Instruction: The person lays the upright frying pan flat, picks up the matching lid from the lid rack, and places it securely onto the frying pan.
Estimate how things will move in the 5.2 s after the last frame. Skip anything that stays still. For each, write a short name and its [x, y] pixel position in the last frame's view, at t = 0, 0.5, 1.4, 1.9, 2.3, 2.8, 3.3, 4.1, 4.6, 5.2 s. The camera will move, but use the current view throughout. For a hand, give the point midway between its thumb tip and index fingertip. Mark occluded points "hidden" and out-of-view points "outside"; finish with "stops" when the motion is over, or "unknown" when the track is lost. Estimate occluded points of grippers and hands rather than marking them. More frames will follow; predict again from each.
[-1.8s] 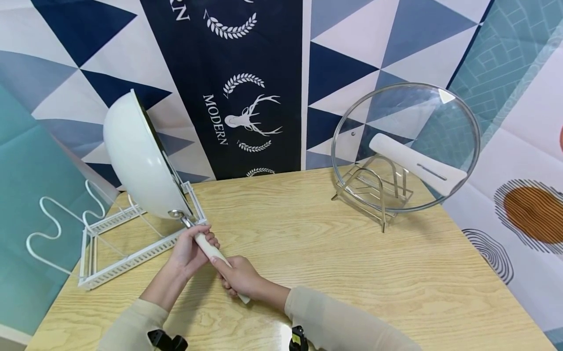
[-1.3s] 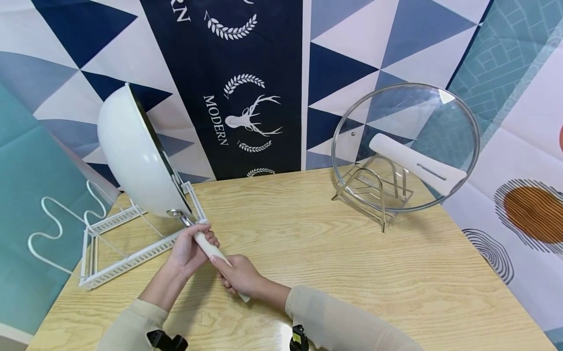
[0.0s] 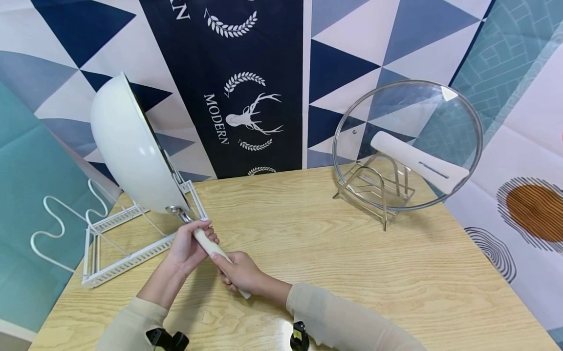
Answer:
white frying pan with dark interior: [137, 151] [137, 150] [137, 149] [137, 147] [133, 146] [134, 145] [131, 144] [125, 139] [119, 136] [114, 133]

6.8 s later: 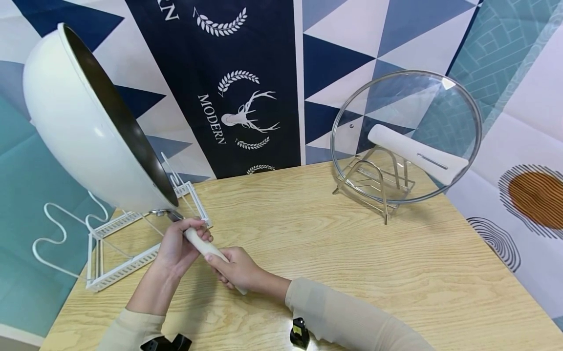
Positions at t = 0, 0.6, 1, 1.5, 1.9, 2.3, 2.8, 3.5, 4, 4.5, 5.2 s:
white frying pan with dark interior: [99, 130] [96, 126] [100, 127] [96, 124] [108, 119] [131, 118] [154, 113] [163, 111] [164, 113] [166, 117] [179, 114]
left hand: [207, 225] [209, 227] [209, 228] [209, 227] [213, 227] [222, 226] [231, 221] [240, 215] [243, 219] [246, 219] [253, 222]
right hand: [221, 266] [222, 266] [221, 267] [221, 268] [223, 266] [231, 264] [236, 261] [244, 255] [248, 258] [257, 261] [264, 262]

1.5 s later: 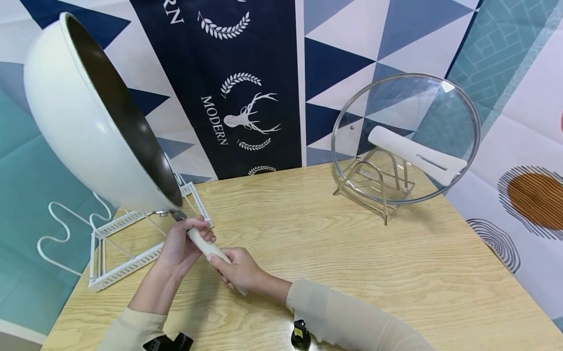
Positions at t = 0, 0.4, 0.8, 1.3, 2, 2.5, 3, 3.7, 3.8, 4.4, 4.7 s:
white frying pan with dark interior: [103, 124] [115, 119] [136, 118] [159, 114] [168, 112] [168, 114] [171, 117] [183, 114] [184, 114] [189, 126] [187, 121]
left hand: [211, 226] [216, 225] [224, 225] [233, 220] [241, 214] [245, 218] [248, 218] [255, 220] stops
right hand: [223, 266] [225, 265] [232, 263] [238, 259] [246, 254] [250, 257] [259, 259] [266, 260] stops

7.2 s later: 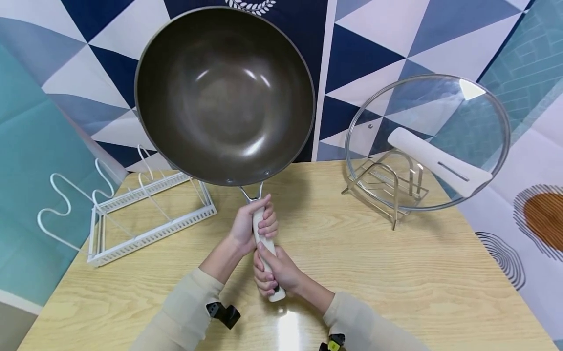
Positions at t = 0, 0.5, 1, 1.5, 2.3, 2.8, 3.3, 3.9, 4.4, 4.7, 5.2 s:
white frying pan with dark interior: [227, 106] [225, 103] [222, 106] [240, 107] [241, 130] [251, 139] [254, 140] [252, 144] [253, 151] [255, 153] [258, 157]
left hand: [275, 206] [274, 208] [270, 203] [276, 209] [280, 217] [282, 221] [285, 223] [285, 223] [284, 226] [284, 228] [288, 230]
right hand: [269, 257] [269, 258] [269, 252] [270, 261] [276, 272] [274, 274] [277, 275] [277, 275] [276, 278] stops

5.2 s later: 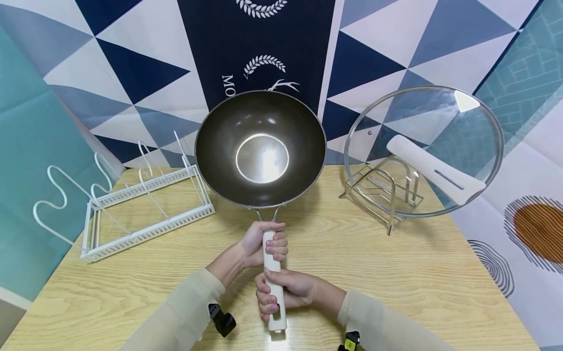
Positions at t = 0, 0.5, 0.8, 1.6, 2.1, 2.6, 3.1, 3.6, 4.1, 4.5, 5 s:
white frying pan with dark interior: [261, 157] [264, 166] [264, 167] [265, 174] [266, 177] [266, 181] [265, 184] [267, 186] stops
left hand: [287, 231] [291, 235] [291, 235] [294, 238] [295, 241] [295, 243] [295, 244] [297, 244] [296, 243] [298, 243] [302, 242]
right hand: [277, 281] [281, 281] [282, 282] [286, 282] stops

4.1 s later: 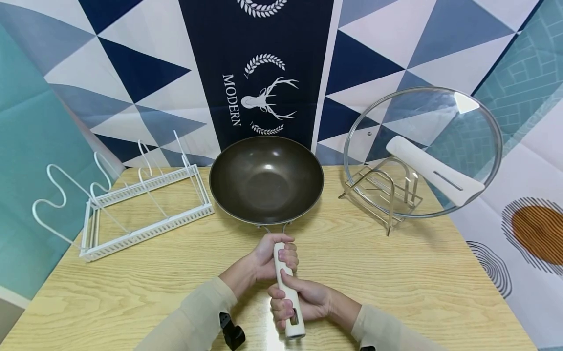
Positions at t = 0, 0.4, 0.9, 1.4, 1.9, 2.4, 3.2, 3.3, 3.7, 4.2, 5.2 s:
left hand: [296, 243] [298, 243] [301, 242] [301, 240] [304, 241] [303, 241] [300, 245] [300, 246] [302, 252] stops
right hand: [293, 283] [295, 281] [300, 278] [296, 275] [295, 280] [295, 280] [311, 280] [314, 276] [321, 249] [322, 223] [314, 212]

